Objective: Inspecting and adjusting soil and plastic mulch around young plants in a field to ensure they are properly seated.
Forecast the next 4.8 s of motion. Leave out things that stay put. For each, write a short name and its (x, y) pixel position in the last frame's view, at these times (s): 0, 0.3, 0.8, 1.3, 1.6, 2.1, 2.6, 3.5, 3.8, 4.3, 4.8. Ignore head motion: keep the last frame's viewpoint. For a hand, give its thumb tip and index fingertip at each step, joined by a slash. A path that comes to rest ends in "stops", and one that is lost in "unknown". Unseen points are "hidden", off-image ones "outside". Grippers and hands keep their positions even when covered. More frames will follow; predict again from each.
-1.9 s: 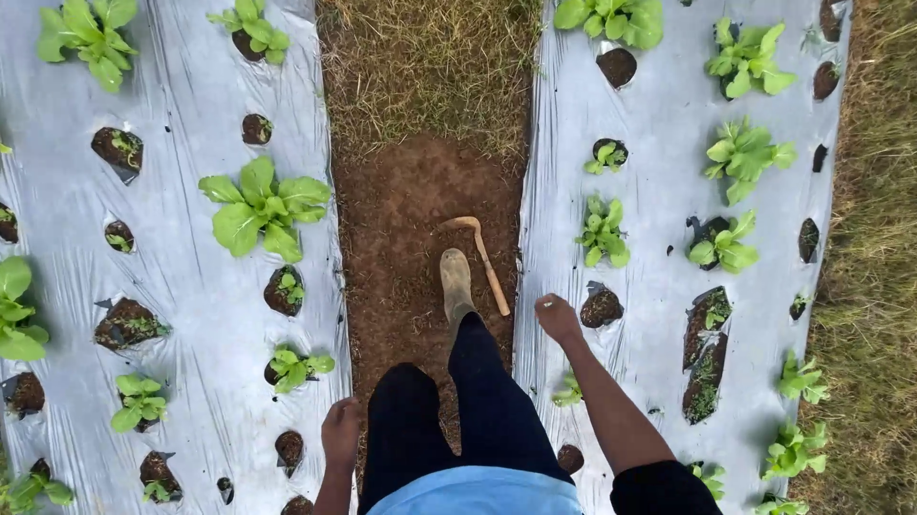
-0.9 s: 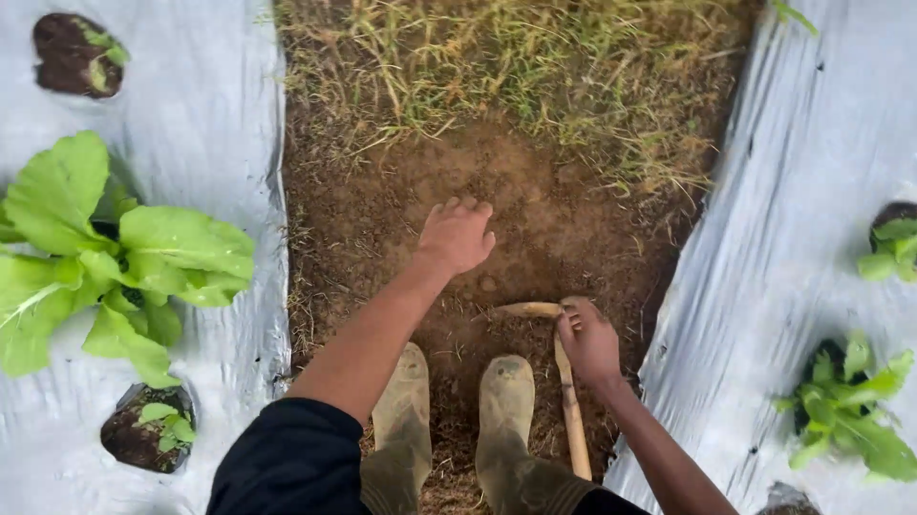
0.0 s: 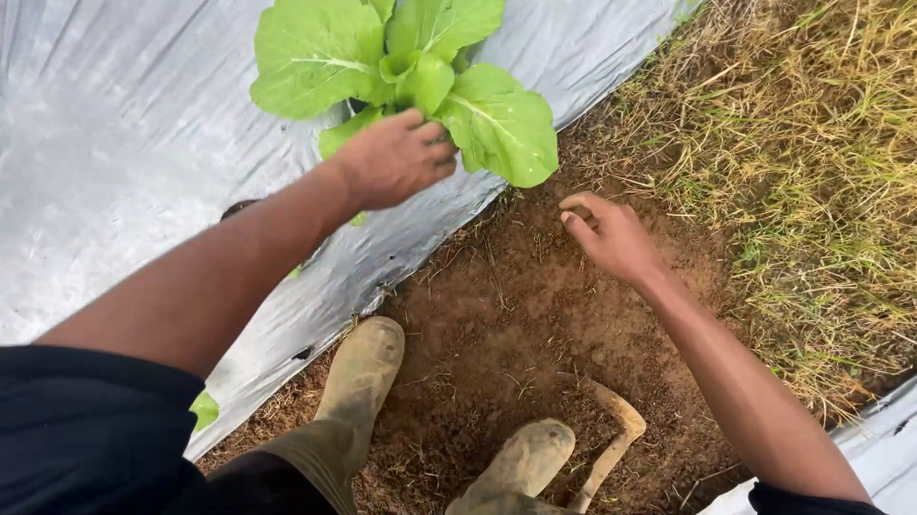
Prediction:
small-leaved weed clump: hidden hidden (390, 130) (390, 130) (382, 131) (417, 111) (491, 236) stops
left hand: (412, 172)/(431, 168) (408, 144)/(451, 131) (360, 91)/(423, 86) (348, 86)/(424, 71) (361, 79)/(427, 57) (368, 70)/(421, 47) (367, 79)/(419, 44) (364, 86)/(416, 41) (365, 74)/(414, 42) (369, 115)/(421, 49) outside
right hand: (569, 225)/(557, 211) (522, 224)/(511, 212) (485, 217)/(479, 192) (380, 142)/(388, 99) (381, 134)/(373, 102) (395, 103)/(400, 108) (454, 141)/(458, 108) (469, 192)/(459, 181) (379, 124)/(364, 97) (401, 159)/(399, 168) (572, 167)/(566, 148)

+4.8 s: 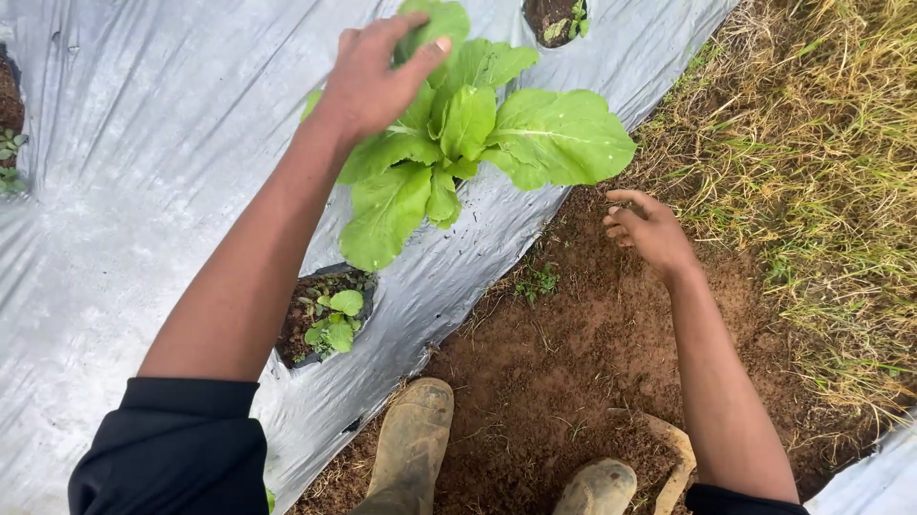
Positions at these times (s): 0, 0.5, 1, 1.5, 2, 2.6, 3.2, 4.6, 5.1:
left hand: (445, 42)/(427, 12) (457, 268)/(490, 221) (460, 274)/(487, 228) (450, 285)/(477, 234) (446, 290)/(474, 235) (427, 370)/(406, 318) (371, 389)/(355, 369) (363, 361)/(344, 327) (357, 362)/(341, 328)
right hand: (617, 214)/(605, 195) (653, 151)/(647, 152) (425, 142)/(445, 135) (444, 120)/(454, 135) (433, 127)/(439, 130) (571, 238)/(562, 227) (439, 315)/(429, 312) (328, 298)/(319, 296) (360, 271)/(357, 268)

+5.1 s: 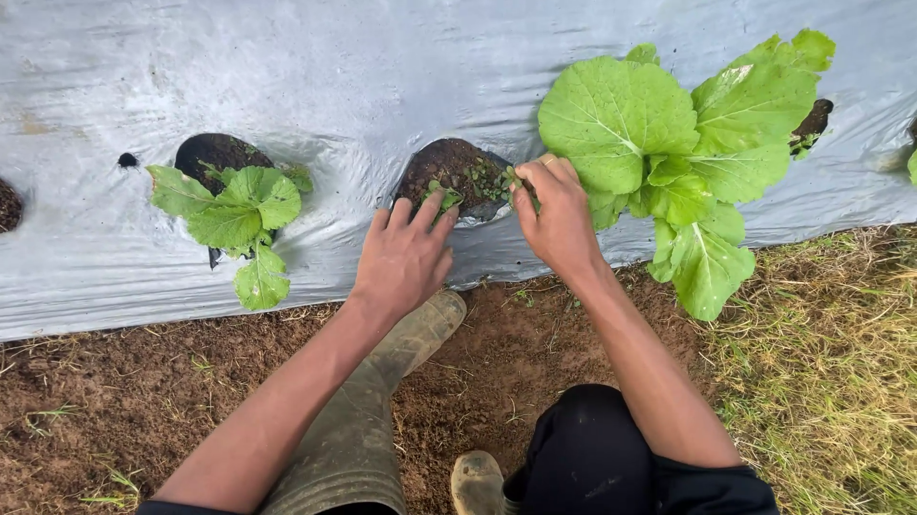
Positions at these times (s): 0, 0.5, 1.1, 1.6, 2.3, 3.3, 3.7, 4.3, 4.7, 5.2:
left hand: (447, 254)/(452, 215) (446, 255)/(450, 216) (447, 254)/(451, 215) (444, 253)/(449, 215) (446, 256)/(449, 217) (446, 254)/(450, 216) (411, 213)/(410, 170) (416, 226)/(414, 204) (427, 222)/(429, 195) (421, 195)/(451, 186)
right hand: (516, 187)/(516, 182) (479, 186)/(476, 174) (489, 176)/(484, 181) (523, 254)/(514, 259) (500, 193)/(505, 199) (485, 189)/(487, 184) (484, 192)/(483, 190) (475, 251)/(462, 236) (455, 231)/(446, 200) (429, 219)/(428, 203)

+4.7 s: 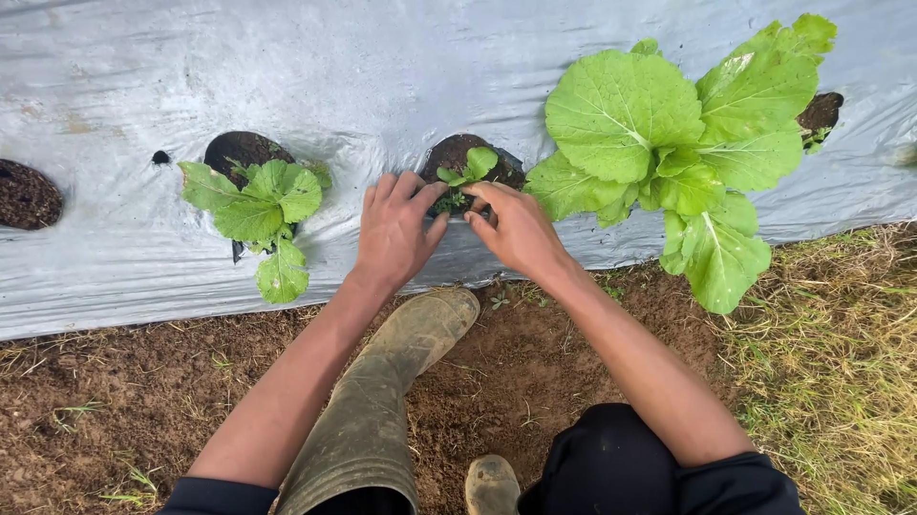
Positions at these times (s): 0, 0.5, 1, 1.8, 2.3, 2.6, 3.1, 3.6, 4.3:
tiny green weed sprig: (453, 200) (448, 209) (471, 213) (489, 355) stops
left hand: (441, 218)/(443, 191) (436, 190)/(464, 180) (426, 180)/(454, 170) (415, 175)/(449, 168) (429, 191)/(458, 170) (396, 262)/(413, 244) (349, 319)/(348, 297) (304, 250)/(297, 199) (260, 225)/(263, 173)
right hand: (468, 224)/(459, 195) (443, 214)/(442, 199) (482, 211)/(475, 211) (433, 204)/(434, 200) (543, 330)/(534, 286) (576, 355)/(546, 309) (555, 382)/(533, 324) (416, 307)/(409, 268) (312, 256)/(321, 221)

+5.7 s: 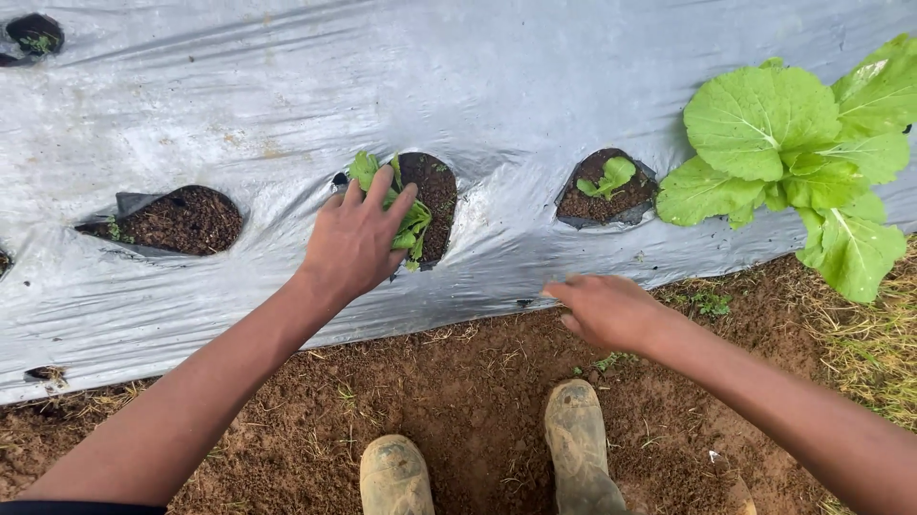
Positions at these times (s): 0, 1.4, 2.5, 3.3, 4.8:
left hand: (403, 253)/(410, 192) (412, 252)/(413, 189) (491, 227)/(507, 184) outside outside
right hand: (573, 321)/(550, 298) (659, 373)/(668, 381) (582, 226)/(567, 214) outside outside

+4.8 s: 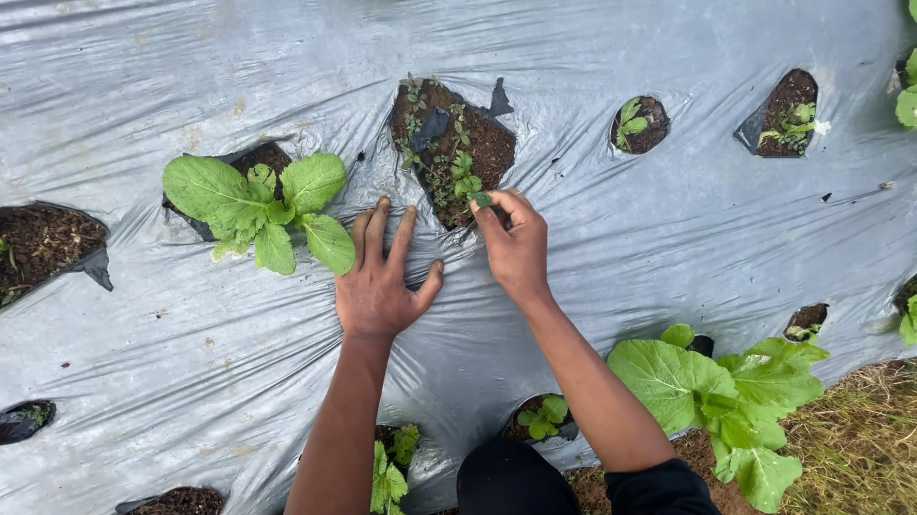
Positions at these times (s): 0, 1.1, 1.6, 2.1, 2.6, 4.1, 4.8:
blue-green weed sprig: (480, 199) (468, 216) hidden hidden hidden hidden hidden
right hand: (476, 202)/(472, 208) (471, 224)/(466, 216) (442, 187)/(437, 167) (448, 179)/(440, 157) (444, 181)/(438, 157) (457, 170)/(448, 153) (451, 179)/(449, 165)

